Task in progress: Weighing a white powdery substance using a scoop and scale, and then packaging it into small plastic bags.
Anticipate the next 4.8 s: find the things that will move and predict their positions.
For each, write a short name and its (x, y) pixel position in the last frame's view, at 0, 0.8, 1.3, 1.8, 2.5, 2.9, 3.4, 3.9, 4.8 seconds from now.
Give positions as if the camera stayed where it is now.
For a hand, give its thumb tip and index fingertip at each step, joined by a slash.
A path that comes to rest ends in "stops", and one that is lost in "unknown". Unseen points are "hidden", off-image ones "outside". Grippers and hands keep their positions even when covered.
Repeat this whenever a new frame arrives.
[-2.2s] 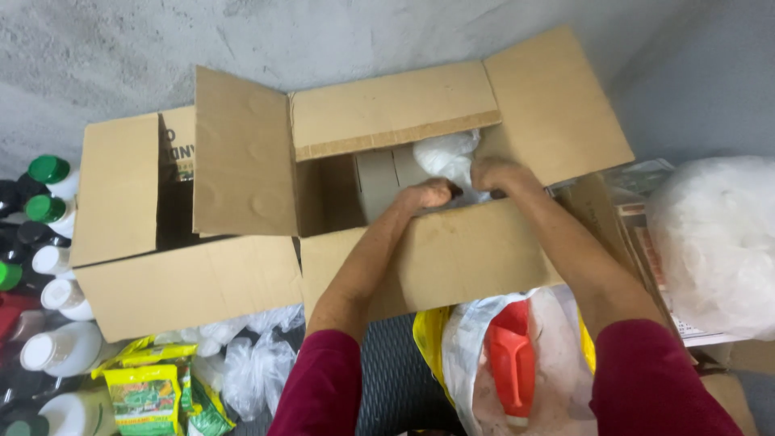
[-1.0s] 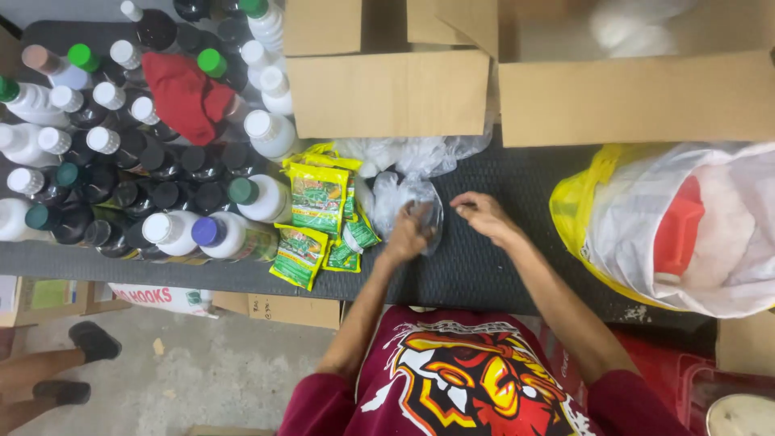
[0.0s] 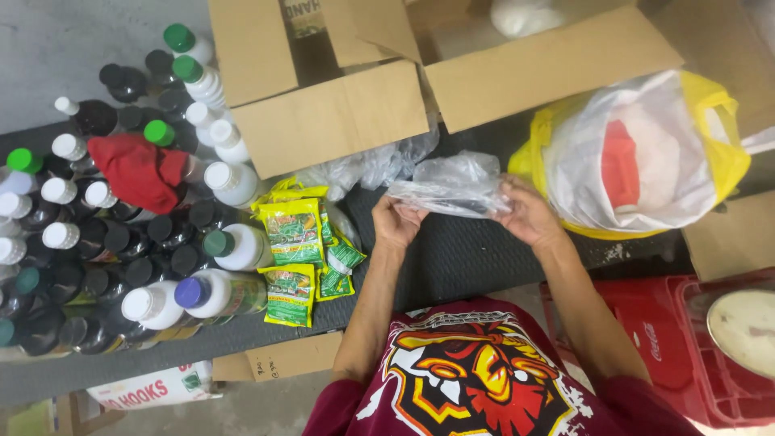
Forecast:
clear empty plastic bag: (451, 188) (500, 229) (491, 232) (494, 225) (500, 230) (494, 226) (492, 235) (501, 229) (541, 269)
left hand: (398, 193)/(413, 181) (462, 218)/(462, 224) (449, 190)/(461, 198) (446, 212)/(453, 207) (481, 243)/(470, 206) (465, 209)/(468, 213) (464, 220)/(476, 220) (464, 230)/(479, 214) (509, 258)/(517, 239)
right hand: (508, 184)/(501, 179) (558, 207)/(545, 202) (527, 238)/(516, 237) (555, 220)/(543, 204) (532, 191)/(526, 191) (506, 224)/(522, 189) (517, 231)/(506, 227) (548, 237)/(549, 222) (565, 299)/(563, 271)

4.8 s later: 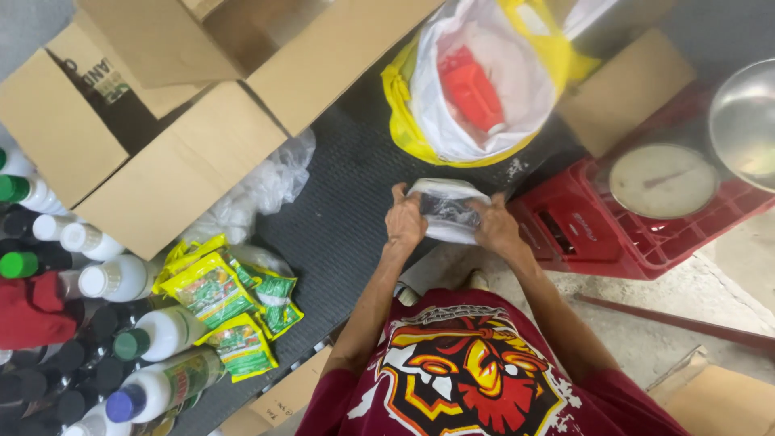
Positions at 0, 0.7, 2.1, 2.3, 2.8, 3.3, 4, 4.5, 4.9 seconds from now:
clear empty plastic bag: (448, 211) (508, 243) (509, 218) (505, 219) (514, 218) (514, 219) (514, 221) (533, 236) (560, 232)
left hand: (418, 215)/(417, 194) (488, 220)/(510, 203) (496, 239)/(490, 218) (499, 213)/(479, 179) (517, 217)/(515, 182) (518, 203)/(496, 167) (518, 229)/(514, 218) (522, 226)/(500, 217) (541, 220)/(550, 200)
right hand: (482, 227)/(469, 202) (526, 222)/(527, 218) (531, 201)/(524, 195) (530, 201)/(523, 196) (532, 200)/(525, 195) (533, 198)/(524, 192) (536, 205)/(528, 199) (564, 230)/(556, 222) (583, 240)/(587, 228)

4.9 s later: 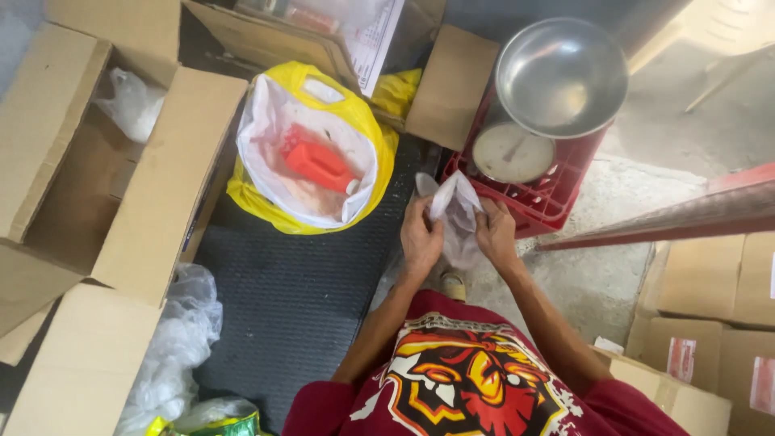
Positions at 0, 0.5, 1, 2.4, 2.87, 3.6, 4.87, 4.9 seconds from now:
clear empty plastic bag: (455, 217) (500, 199) (607, 54) (576, 62) (576, 81) (586, 82) (569, 85) (567, 86)
left hand: (433, 218)/(428, 199) (471, 180)/(468, 163) (578, 14)/outside (558, 41)/(542, 32) (531, 75)/(562, 63) (540, 82)/(552, 85) (544, 114)/(516, 111) (544, 113)/(517, 109)
right hand: (478, 211)/(474, 200) (501, 158)/(492, 153) outside (584, 99)/(566, 99) (603, 74)/(584, 75) (592, 92)/(580, 85) (594, 89)/(572, 93) (595, 88)/(574, 93)

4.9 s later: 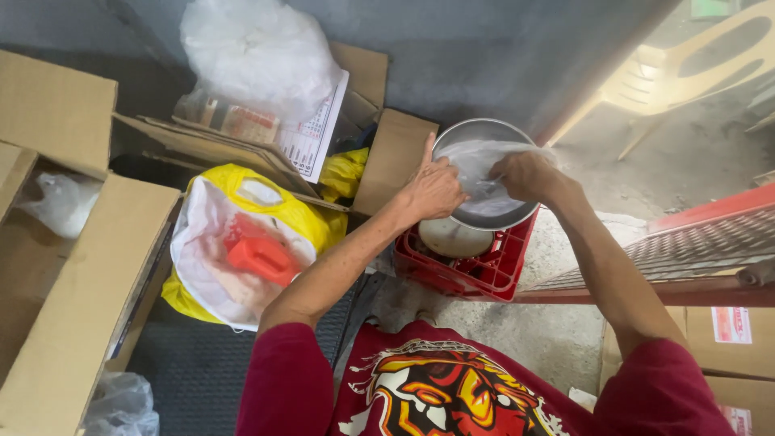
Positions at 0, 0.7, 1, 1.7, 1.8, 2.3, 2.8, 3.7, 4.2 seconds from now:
clear empty plastic bag: (484, 174) (471, 159) (465, 169) (406, 201) stops
red plastic scoop: (260, 256) (260, 256) (260, 256) (239, 254) (239, 250) (244, 249) (262, 213) (270, 255) (263, 268)
yellow and white sack of powder: (249, 248) (249, 248) (249, 248) (237, 247) (239, 245) (244, 243) (232, 248) (245, 242) (237, 244)
left hand: (467, 199)/(444, 193) (455, 184)/(444, 171) (442, 180)/(446, 148) (222, 303)/(159, 277) (209, 310)/(142, 301) (207, 315)/(192, 299) (214, 319)/(183, 307) (203, 297)/(202, 290) (205, 296)/(203, 288)
right hand: (508, 176)/(492, 178) (496, 172)/(479, 178) (475, 161)/(468, 158) (250, 281)/(247, 244) (252, 273)/(247, 234) (238, 257)/(237, 231) (243, 257)/(247, 254) (253, 269)/(249, 254) (261, 276)/(249, 262)

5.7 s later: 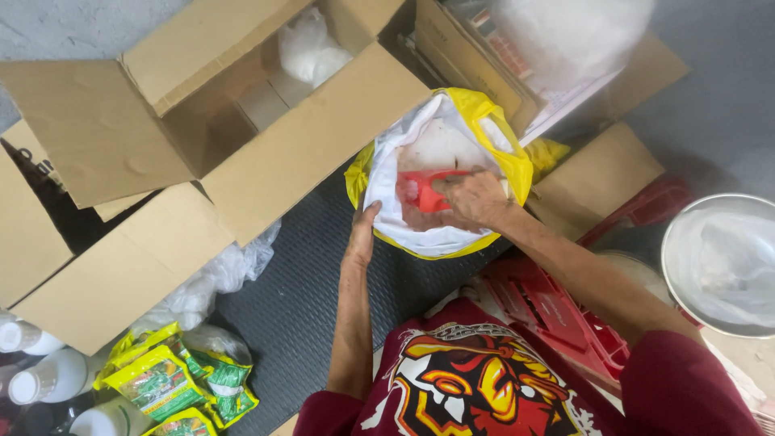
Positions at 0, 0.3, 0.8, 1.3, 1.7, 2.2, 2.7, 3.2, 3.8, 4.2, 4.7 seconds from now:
red plastic scoop: (432, 191) (432, 183) (428, 183) (431, 189) (437, 198) (447, 195) (447, 198) (469, 197) (458, 192) (445, 179) (441, 172)
yellow and white sack of powder: (437, 173) (443, 174) (439, 168) (443, 171) (442, 179) (445, 175) (445, 171) (443, 171) (456, 174) (453, 172) (452, 178)
left hand: (377, 203)/(377, 186) (380, 204)/(375, 188) (377, 199)/(371, 190) (386, 219)/(381, 205) (390, 212)/(386, 207) (395, 209)/(389, 207) (393, 187)/(385, 174) (393, 220)/(389, 200) (416, 184)/(378, 155) (414, 164)/(407, 154) (423, 176)/(416, 162)
right hand: (440, 212)/(439, 193) (443, 193)/(436, 184) (439, 185)/(428, 181) (445, 196)/(434, 181) (455, 201)/(442, 193) (455, 204)/(454, 188) (453, 208)/(459, 190) (472, 194)/(471, 187) (474, 198)/(472, 184) (459, 190)/(460, 175) (444, 182)/(455, 168)

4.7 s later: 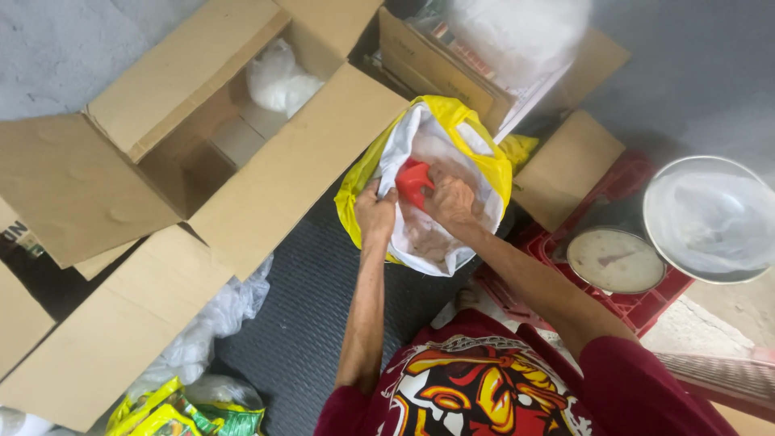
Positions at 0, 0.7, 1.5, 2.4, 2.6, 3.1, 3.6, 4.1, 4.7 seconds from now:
red plastic scoop: (414, 182) (442, 182) (427, 168) (408, 158) (403, 157) (429, 173) (453, 179) (459, 177) (478, 181)
left hand: (396, 187)/(389, 175) (395, 151)/(380, 137) (410, 168)/(411, 167) (381, 150)/(373, 124) (379, 155)/(376, 128) (373, 168)/(355, 143) (380, 177)/(353, 149) (399, 187)/(397, 189) (403, 188)/(414, 174)
right hand: (419, 190)/(428, 175) (449, 189)/(455, 173) (432, 178)/(437, 167) (420, 176)/(430, 168) (412, 174)/(424, 166) (448, 199)/(461, 191) (468, 205)/(482, 199) (476, 201)/(490, 195) (490, 205)/(505, 202)

